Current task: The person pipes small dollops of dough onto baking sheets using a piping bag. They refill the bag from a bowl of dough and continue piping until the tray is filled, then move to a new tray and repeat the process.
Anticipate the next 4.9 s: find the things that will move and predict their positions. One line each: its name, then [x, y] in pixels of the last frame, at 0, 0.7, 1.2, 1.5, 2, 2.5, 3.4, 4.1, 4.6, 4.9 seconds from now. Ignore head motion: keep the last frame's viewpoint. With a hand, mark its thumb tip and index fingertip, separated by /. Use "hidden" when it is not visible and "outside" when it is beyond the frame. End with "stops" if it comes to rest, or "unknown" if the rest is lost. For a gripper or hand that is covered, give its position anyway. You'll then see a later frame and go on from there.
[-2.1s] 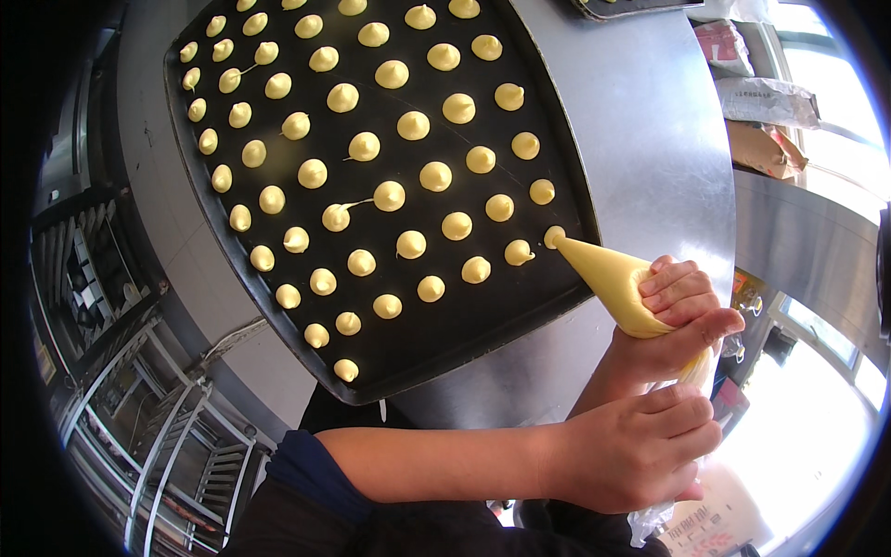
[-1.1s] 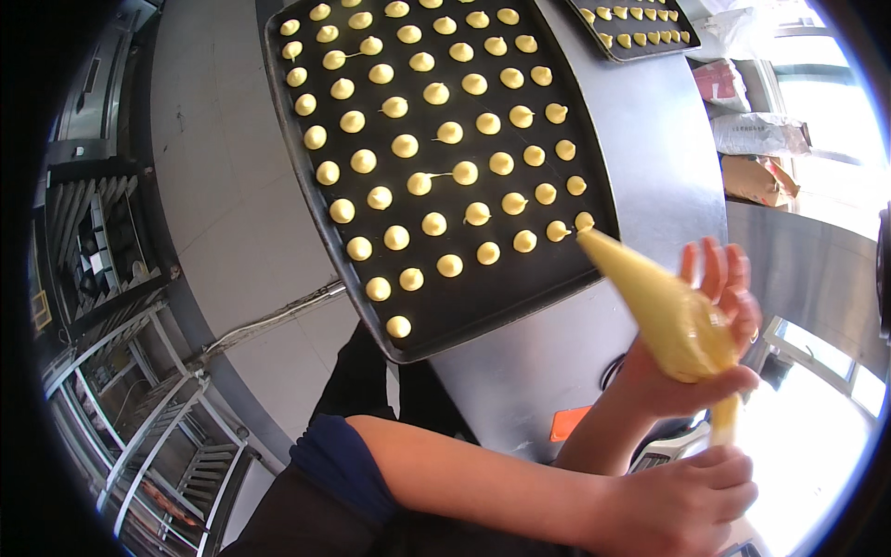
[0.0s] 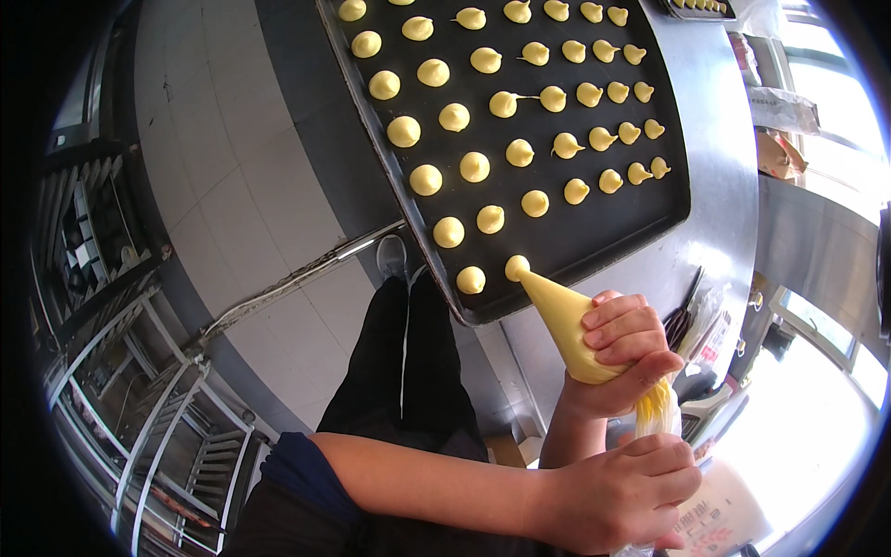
piping bag of yellow dough: [588, 337] [650, 347] [621, 312] [623, 313] [676, 329] [651, 293] [688, 281] [679, 275] [713, 271] [697, 257]
left hand: [667, 547]/[653, 536] [685, 550]/[679, 537] [693, 513]/[689, 486] [696, 512]/[691, 485] [704, 528]/[706, 506] [718, 482]/[712, 459] [740, 471]/[731, 447] [746, 450]/[736, 429] [756, 455]/[755, 429] [759, 426]/[747, 405]
right hand: [677, 369]/[602, 360] [754, 396]/[682, 386] [715, 340]/[641, 336] [715, 340]/[645, 338] [768, 375]/[712, 358] [739, 323]/[674, 318] [769, 318]/[715, 304] [760, 300]/[706, 297] [790, 305]/[745, 292] [768, 283]/[719, 279]

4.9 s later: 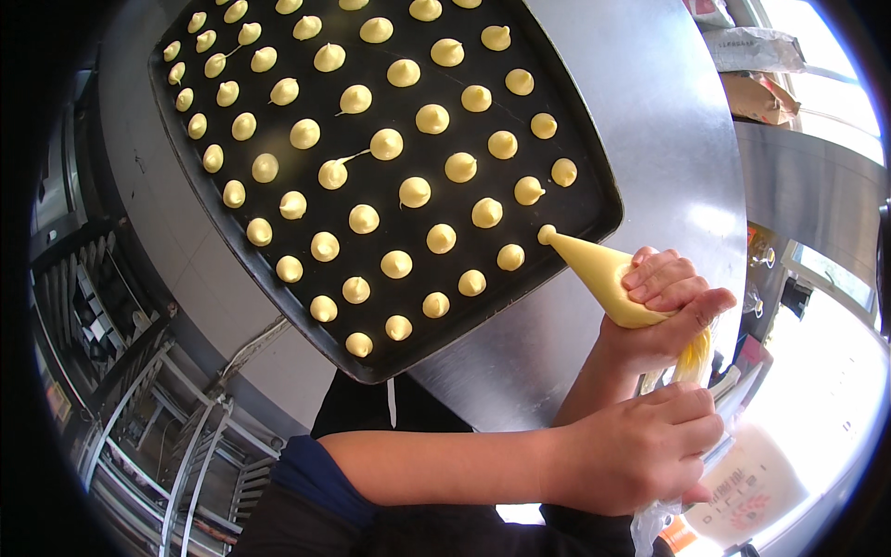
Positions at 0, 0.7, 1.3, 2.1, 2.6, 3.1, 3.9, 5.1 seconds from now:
piping bag of yellow dough: [621, 284] [661, 298] [648, 262] [721, 275] [589, 329] [596, 343] [584, 384] [584, 384]
black baking tray: [365, 145] [365, 145] [365, 145] [365, 145] [371, 102] [386, 97] [629, 236] [654, 111]
left hand: [694, 499]/[684, 470] [697, 521]/[695, 494] [727, 464]/[712, 438] [673, 474]/[722, 461] [256, 195]/[253, 205] [271, 178]/[282, 176] [480, 311]/[471, 335] outside
right hand: [730, 310]/[652, 312] [773, 351]/[707, 330] [756, 281]/[687, 285] [817, 307]/[792, 296] [620, 284]/[593, 309] [559, 327]/[570, 327] [670, 429]/[659, 417] [680, 278]/[678, 278]

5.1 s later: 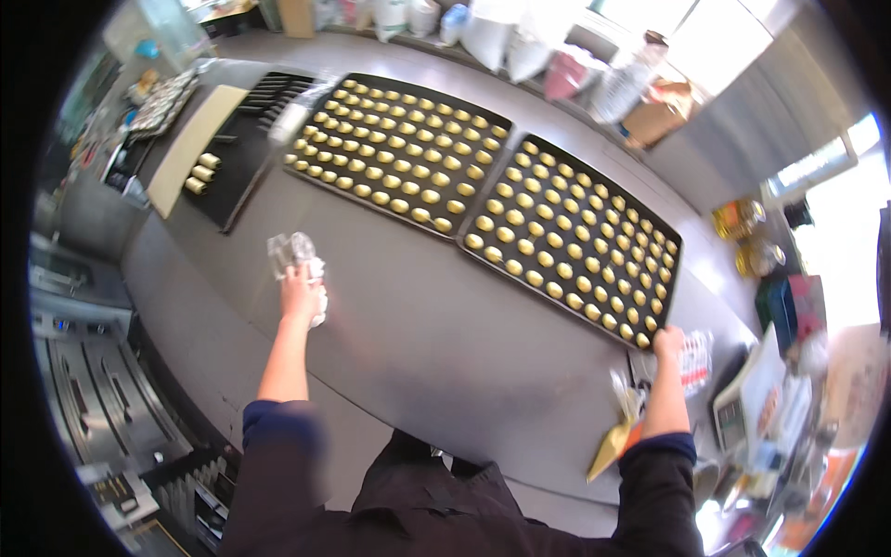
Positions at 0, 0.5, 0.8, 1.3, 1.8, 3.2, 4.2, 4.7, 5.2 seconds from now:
crumpled white cloth: [299, 272] [528, 342] [565, 379] [442, 434] [472, 545] hidden hidden hidden hidden
left hand: [319, 280]/[307, 261] [535, 369]/[539, 356] [561, 409]/[565, 401] [439, 420]/[443, 423] outside/[469, 556] outside unknown
right hand: [660, 332]/[661, 331] [637, 360]/[647, 347] [603, 435]/[623, 411] [550, 444]/[567, 411] [461, 539]/[466, 531] outside outside unknown

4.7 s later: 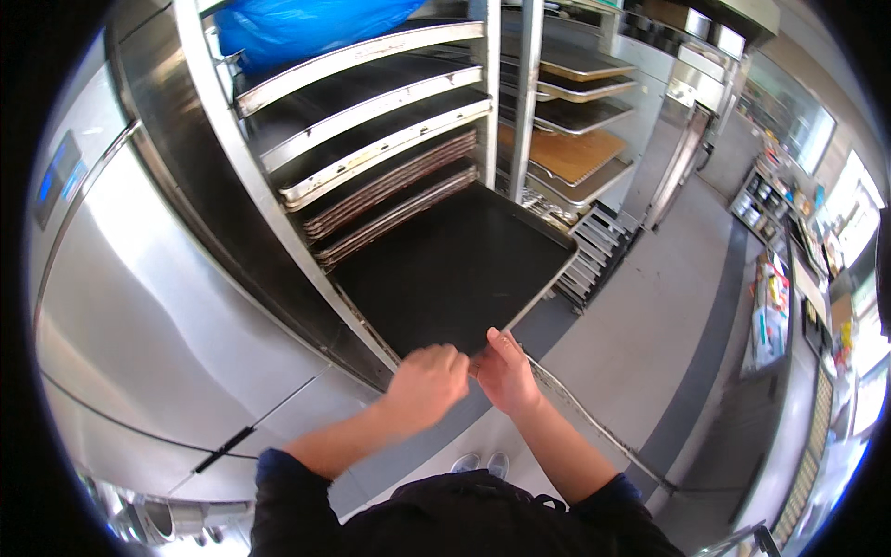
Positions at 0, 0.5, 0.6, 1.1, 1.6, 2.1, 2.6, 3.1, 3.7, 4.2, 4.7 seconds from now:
piping bag of yellow dough: [740, 555] [740, 555] [740, 555] [740, 555] [740, 555] outside outside [794, 521] hidden [829, 433] [815, 403]
black baking tray: [445, 267] [542, 352] [575, 375] [697, 456] [749, 462] [751, 464] [747, 462] [770, 458] stops
left hand: [456, 375]/[450, 374] [396, 364]/[420, 357] [435, 389]/[450, 370] [674, 429]/[673, 428] [760, 420]/[759, 421] [761, 422]/[762, 424] [760, 421]/[756, 420] [801, 506]/[810, 502] unknown
right hand: [492, 334]/[479, 325] [642, 448]/[631, 416] [673, 471]/[661, 438] [702, 535]/[696, 535] [727, 532]/[721, 529] [738, 556]/outside outside [794, 519]/[791, 520] [821, 491]/[818, 489] [826, 434]/[818, 435] [824, 399]/[816, 399]

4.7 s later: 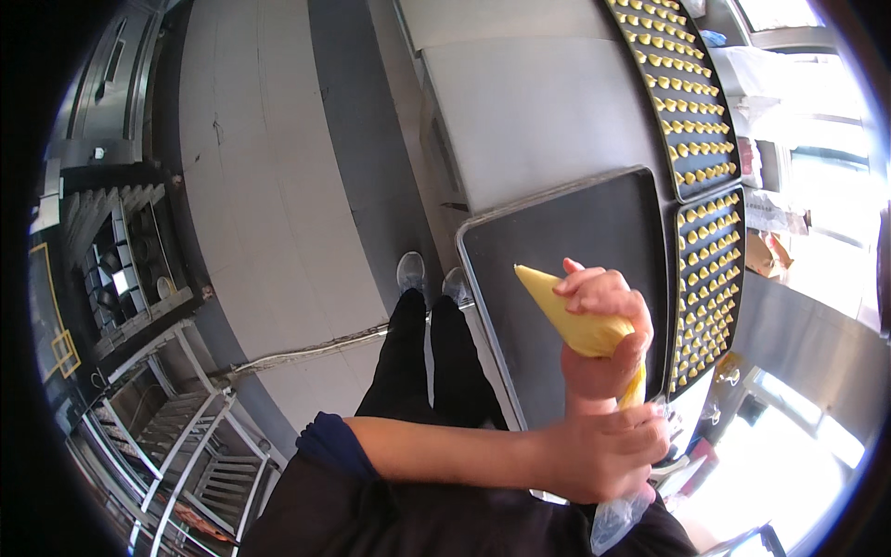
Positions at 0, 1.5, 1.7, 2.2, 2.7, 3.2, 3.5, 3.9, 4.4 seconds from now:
piping bag of yellow dough: [585, 320] [533, 287] [534, 288] [570, 288] [565, 270] [568, 269] [568, 267] [621, 266] [598, 252]
left hand: [644, 487]/[647, 450] [642, 410]/[634, 371] [642, 411]/[634, 373] [647, 420]/[641, 379] [654, 402]/[643, 369] [656, 396]/[646, 363] [656, 395]/[644, 366] [674, 401]/[673, 365] [671, 378]/[657, 355]
right hand: [634, 326]/[585, 307] [596, 274]/[529, 289] [598, 276]/[531, 292] [656, 291]/[578, 262] [640, 258]/[574, 270] [639, 255]/[579, 272] [645, 256]/[582, 269] [703, 266]/[639, 261] [669, 244]/[616, 259]

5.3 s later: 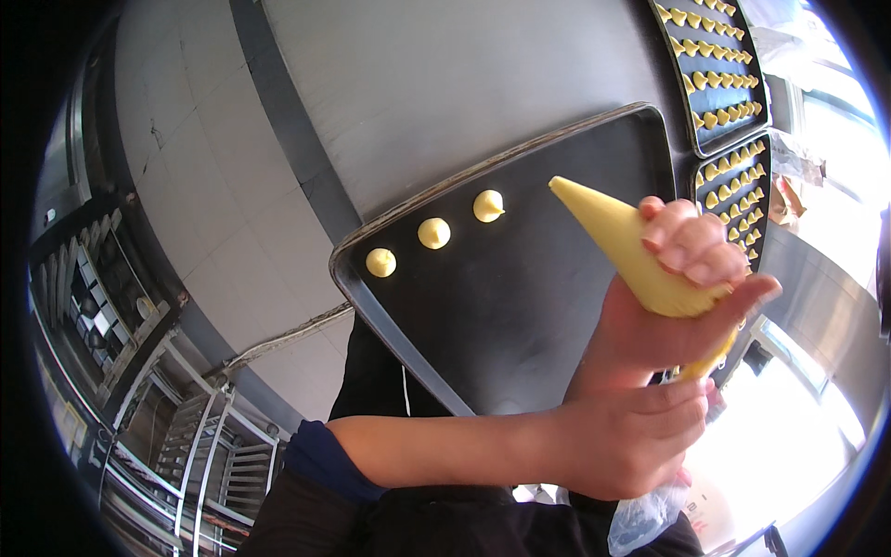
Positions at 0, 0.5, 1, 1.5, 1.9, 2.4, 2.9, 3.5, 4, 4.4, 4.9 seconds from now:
piping bag of yellow dough: [649, 262] [613, 239] [629, 242] [658, 215] [657, 218] [702, 228] [686, 191] [690, 193] [696, 360] [463, 420] [431, 380]
left hand: [678, 463]/[677, 427] [683, 434]/[670, 398] [679, 437]/[672, 403] [706, 407]/[689, 380] [711, 406]/[687, 383] [707, 421]/[708, 383] [728, 379]/[701, 360] [729, 379]/[706, 361] [652, 550]/[650, 534] outside outside/[464, 546]
right hand: [777, 298]/[699, 278] [728, 242]/[643, 254] [753, 259]/[673, 241] [756, 225]/[685, 225] [753, 221]/[686, 234] [798, 255]/[760, 205] [767, 204]/[707, 204] [777, 209]/[722, 197] [766, 397]/[744, 383] [555, 468]/[466, 446] [525, 430]/[438, 407]

